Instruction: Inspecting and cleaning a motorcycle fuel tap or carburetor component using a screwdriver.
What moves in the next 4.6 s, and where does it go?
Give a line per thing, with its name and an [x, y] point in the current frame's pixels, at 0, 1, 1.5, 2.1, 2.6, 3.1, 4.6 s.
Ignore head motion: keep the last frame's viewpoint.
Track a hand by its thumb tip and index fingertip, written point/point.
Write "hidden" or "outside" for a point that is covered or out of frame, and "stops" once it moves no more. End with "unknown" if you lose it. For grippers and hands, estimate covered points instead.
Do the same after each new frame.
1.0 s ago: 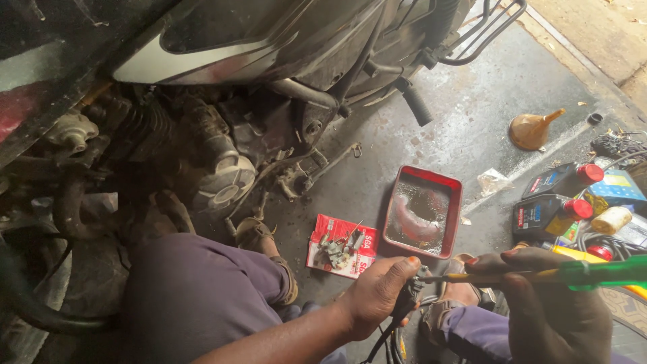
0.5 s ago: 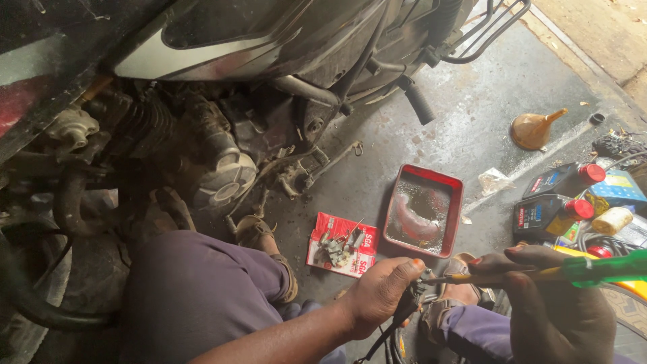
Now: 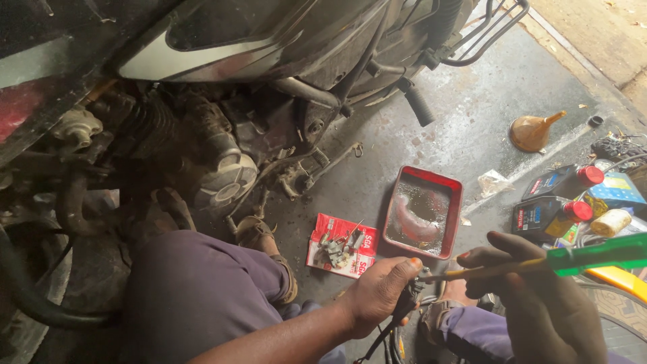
green-handled screwdriver: [544, 264] [539, 268] [536, 266] [536, 268] [538, 278] [537, 276] [552, 253]
right hand: [517, 279]/[498, 242] [502, 289]/[490, 256] [510, 284]/[493, 248] [498, 281]/[488, 262] [490, 286]/[490, 271] [496, 281]/[483, 265] [516, 263]/[518, 239]

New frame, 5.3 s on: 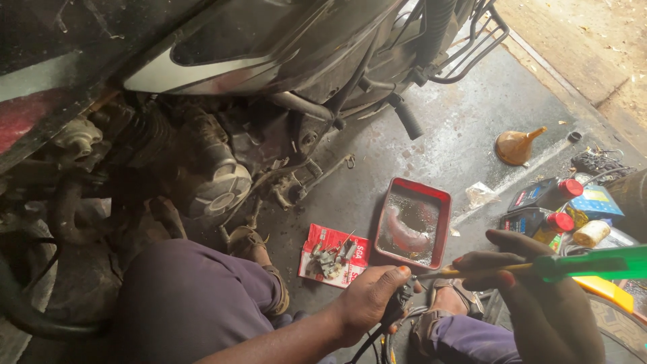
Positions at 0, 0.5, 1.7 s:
green-handled screwdriver: [538, 268] [539, 272] [508, 303]
small black motorcycle part with cable: [397, 302] [399, 303] [362, 233]
left hand: [402, 269]/[417, 293] [405, 269]/[420, 294] [362, 231]/[378, 218]
right hand: [501, 274]/[495, 237] [483, 276]/[489, 252] [483, 305]/[477, 285]

